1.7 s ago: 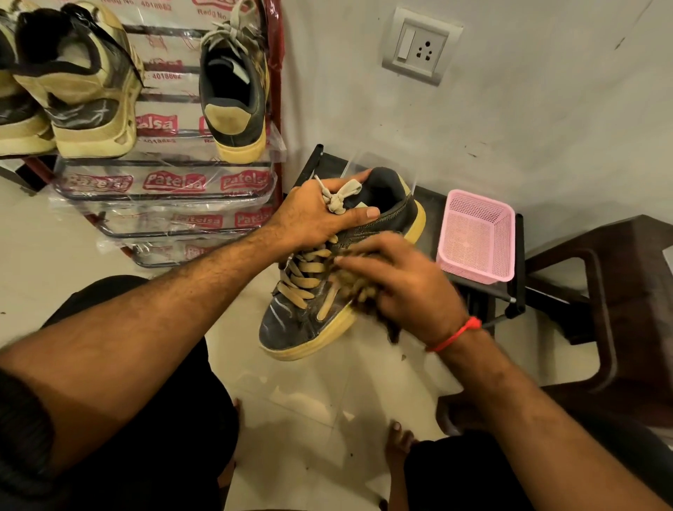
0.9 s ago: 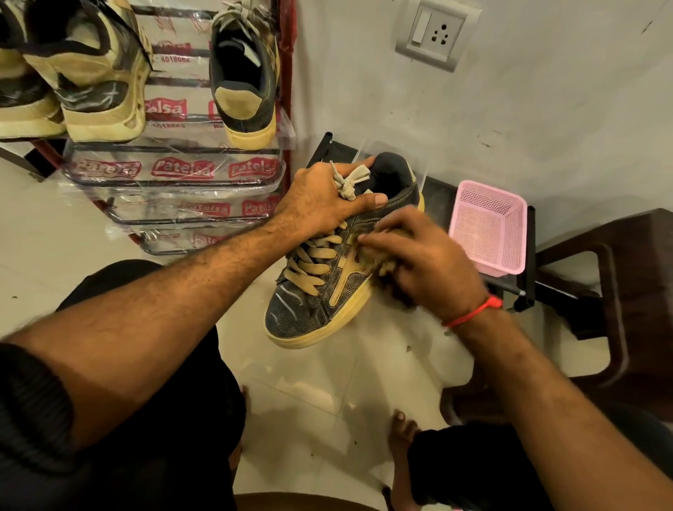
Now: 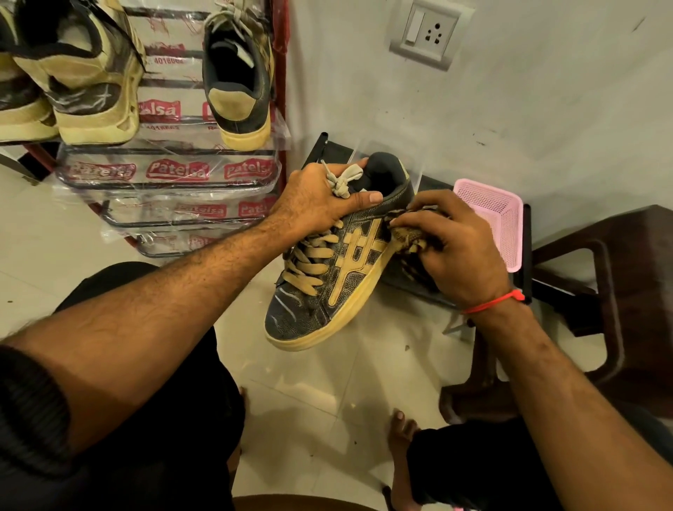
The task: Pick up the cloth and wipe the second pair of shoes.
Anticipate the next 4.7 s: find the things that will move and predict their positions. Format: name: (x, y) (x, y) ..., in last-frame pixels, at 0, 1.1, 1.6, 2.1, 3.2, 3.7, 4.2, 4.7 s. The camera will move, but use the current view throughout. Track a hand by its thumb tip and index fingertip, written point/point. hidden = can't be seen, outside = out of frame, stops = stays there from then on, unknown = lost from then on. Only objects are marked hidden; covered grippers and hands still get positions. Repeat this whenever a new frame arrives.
dark grey sneaker with tan stripes: (339, 258) (340, 263) (346, 260) (341, 254) (348, 259) (341, 233) (398, 229) (389, 278)
brown and black checked cloth: (410, 247) (359, 249) (394, 206) (348, 261) (437, 203) (354, 256) (453, 227) (430, 238)
left hand: (378, 192)/(365, 158) (381, 192)/(369, 161) (373, 187)/(363, 164) (375, 190)/(365, 164) (371, 192)/(369, 161) (357, 161)/(337, 151) (381, 251)/(375, 190) (385, 227)/(381, 172)
right hand: (416, 230)/(400, 214) (387, 247)/(367, 224) (417, 224)/(405, 193) (369, 263)/(354, 246) (450, 216)/(439, 196) (383, 249)/(360, 232) (451, 207)/(447, 189) (425, 219)/(419, 196)

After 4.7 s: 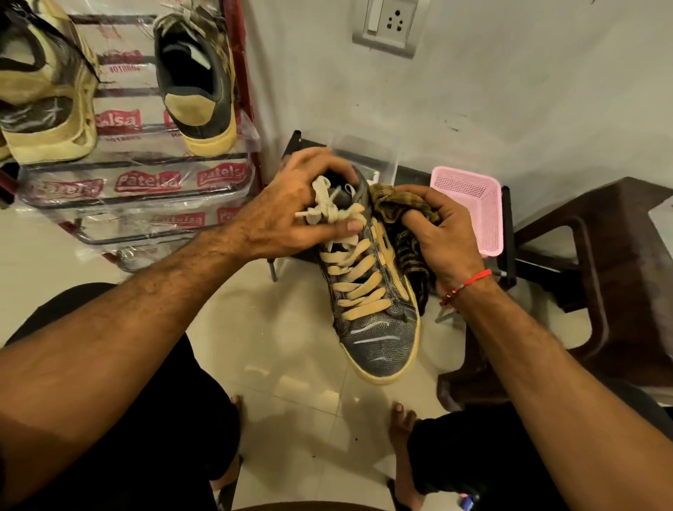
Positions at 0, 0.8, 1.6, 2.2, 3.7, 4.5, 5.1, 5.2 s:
dark grey sneaker with tan stripes: (366, 274) (302, 196) (308, 199) (307, 197) (310, 202) (317, 228) (342, 207) (349, 217)
brown and black checked cloth: (405, 230) (373, 241) (374, 234) (335, 268) (401, 245) (382, 252) (424, 227) (434, 222)
left hand: (357, 223)/(350, 167) (283, 136)/(278, 122) (292, 141)/(283, 119) (292, 140)/(285, 122) (289, 140)/(288, 122) (309, 164)/(313, 149) (339, 178)/(307, 179) (349, 200)/(324, 192)
right hand: (399, 211)/(390, 189) (383, 241)/(370, 222) (365, 241)/(359, 222) (347, 262)/(339, 242) (394, 235)/(380, 236) (367, 255)/(360, 250) (434, 195)/(418, 185) (449, 191)/(435, 179)

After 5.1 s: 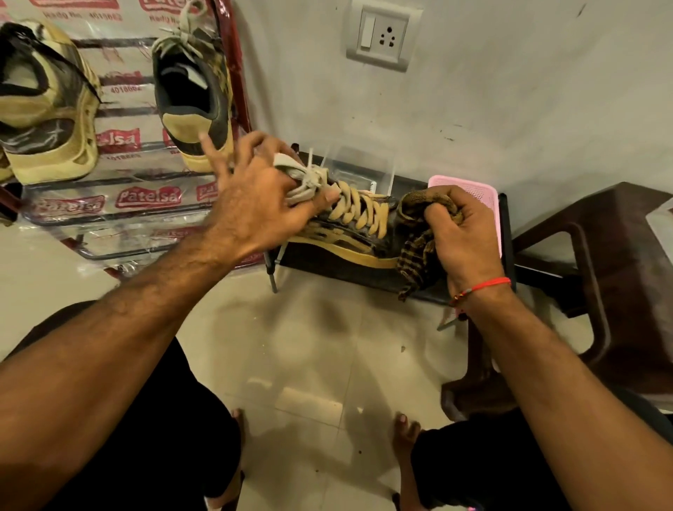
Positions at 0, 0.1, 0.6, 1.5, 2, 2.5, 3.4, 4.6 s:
dark grey sneaker with tan stripes: (336, 219) (344, 228) (358, 229) (359, 237) (344, 213) (321, 214) (310, 211) (347, 174)
brown and black checked cloth: (419, 237) (428, 232) (438, 198) (438, 200) (320, 274) (310, 287) (311, 295) (398, 243)
left hand: (332, 191)/(302, 192) (342, 212)/(320, 204) (337, 196)/(318, 219) (350, 201)/(330, 231) (313, 175)/(321, 204) (291, 165)/(297, 203) (277, 161)/(285, 195) (353, 167)/(353, 157)
right hand: (427, 205)/(412, 195) (443, 201)/(428, 189) (443, 203)/(438, 181) (435, 206)/(434, 182) (316, 284)/(308, 256) (296, 303)/(292, 275) (300, 299)/(295, 274) (388, 192)/(399, 163)

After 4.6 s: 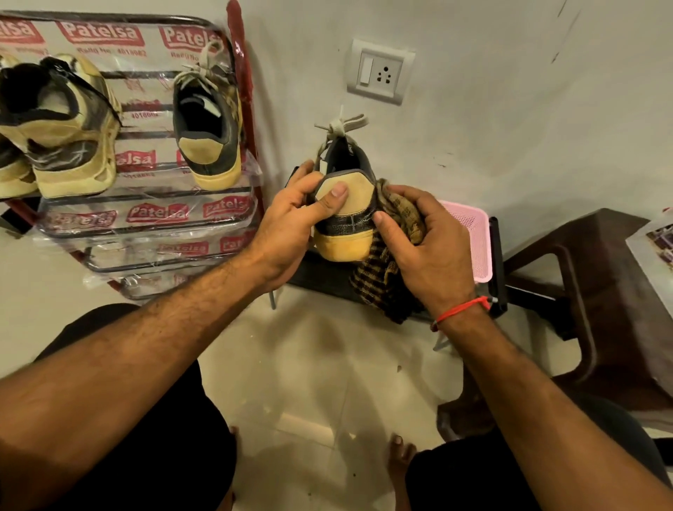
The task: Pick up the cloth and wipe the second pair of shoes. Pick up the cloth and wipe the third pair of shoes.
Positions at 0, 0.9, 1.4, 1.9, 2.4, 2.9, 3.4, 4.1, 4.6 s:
dark grey sneaker with tan stripes: (344, 195) (354, 208) (342, 195) (257, 175) (78, 71) (131, 92) (153, 123) (146, 133) (146, 133)
brown and black checked cloth: (389, 258) (394, 238) (404, 248) (350, 229) (273, 217) (279, 207) (266, 193) (262, 203) (279, 203)
chunky cream sneaker with black laces: (65, 126) (65, 126) (65, 126) (65, 126) (65, 126) (65, 126) (65, 126) (77, 124) (20, 94)
left hand: (349, 188)/(350, 180) (341, 194)/(353, 188) (320, 178)/(331, 169) (246, 194)/(215, 124) (110, 103)/(75, 66) (153, 113)/(135, 79) (171, 158)/(150, 127) (31, 69)/(30, 81) outside
right hand: (381, 211)/(391, 186) (378, 225)/(372, 209) (402, 208)/(402, 195) (350, 191)/(359, 158) (277, 180)/(281, 143) (288, 174)/(292, 144) (282, 171)/(289, 142) (284, 178)/(285, 160) (308, 177)/(291, 171)

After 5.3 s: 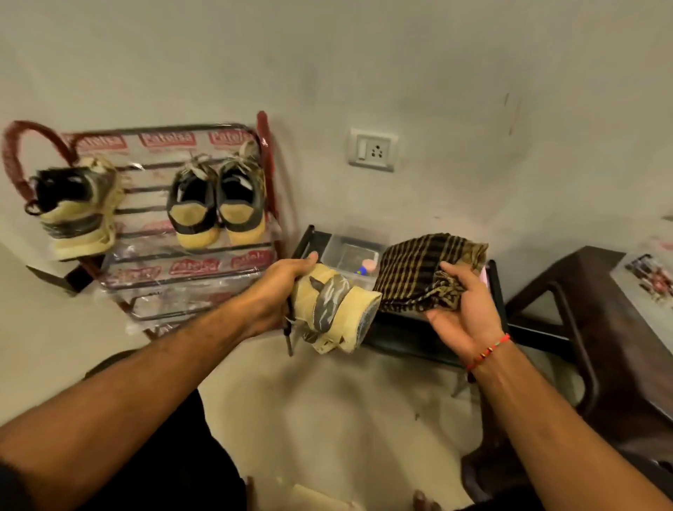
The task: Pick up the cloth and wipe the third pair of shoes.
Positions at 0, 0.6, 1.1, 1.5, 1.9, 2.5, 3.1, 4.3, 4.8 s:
brown and black checked cloth: (424, 272) (335, 318) (346, 309) (341, 305) (347, 285) (344, 290) (356, 286) (396, 288) (423, 261)
chunky cream sneaker with black laces: (332, 308) (303, 341) (333, 341) (321, 350) (315, 334) (316, 344) (319, 336) (361, 333) (357, 316)
left hand: (318, 261)/(330, 281) (327, 259)/(351, 291) (337, 265)/(366, 296) (327, 259)/(365, 295) (307, 246)/(350, 280) (311, 248)/(356, 290) (310, 247)/(364, 275) (334, 267)/(377, 294) (323, 253)/(361, 299)
right hand: (434, 271)/(420, 258) (327, 351)/(322, 310) (343, 317)/(352, 285) (345, 315)/(354, 284) (326, 322)/(325, 288) (328, 308)/(329, 293) (329, 303)/(349, 268) (399, 259)/(384, 273) (440, 238)/(413, 241)

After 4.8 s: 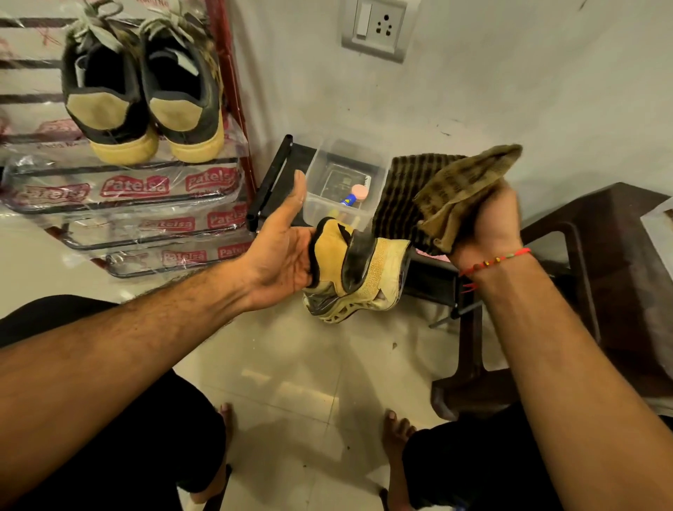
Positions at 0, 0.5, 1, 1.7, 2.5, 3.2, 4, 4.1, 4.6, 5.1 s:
brown and black checked cloth: (442, 198) (327, 263) (324, 264) (310, 252) (335, 221) (371, 222) (314, 258) (332, 243) (353, 237) (305, 261)
chunky cream sneaker with black laces: (352, 270) (297, 259) (299, 257) (289, 195) (299, 162) (349, 227) (330, 189) (345, 214) (336, 275) (316, 194)
left hand: (309, 182)/(356, 244) (301, 194)/(332, 242) (316, 238)/(330, 240) (319, 202)/(313, 201) (292, 136)/(279, 155) (358, 196)/(371, 188) (318, 167)/(336, 180) (331, 182)/(352, 196) (336, 192)/(357, 218) (284, 161)/(318, 176)
right hand: (470, 168)/(432, 170) (311, 258)/(319, 229) (320, 250)/(336, 216) (318, 247)/(322, 199) (333, 237)/(332, 192) (378, 184)/(385, 147) (319, 233)/(338, 185) (342, 210)/(354, 167) (358, 202)/(358, 169) (283, 266)/(313, 208)

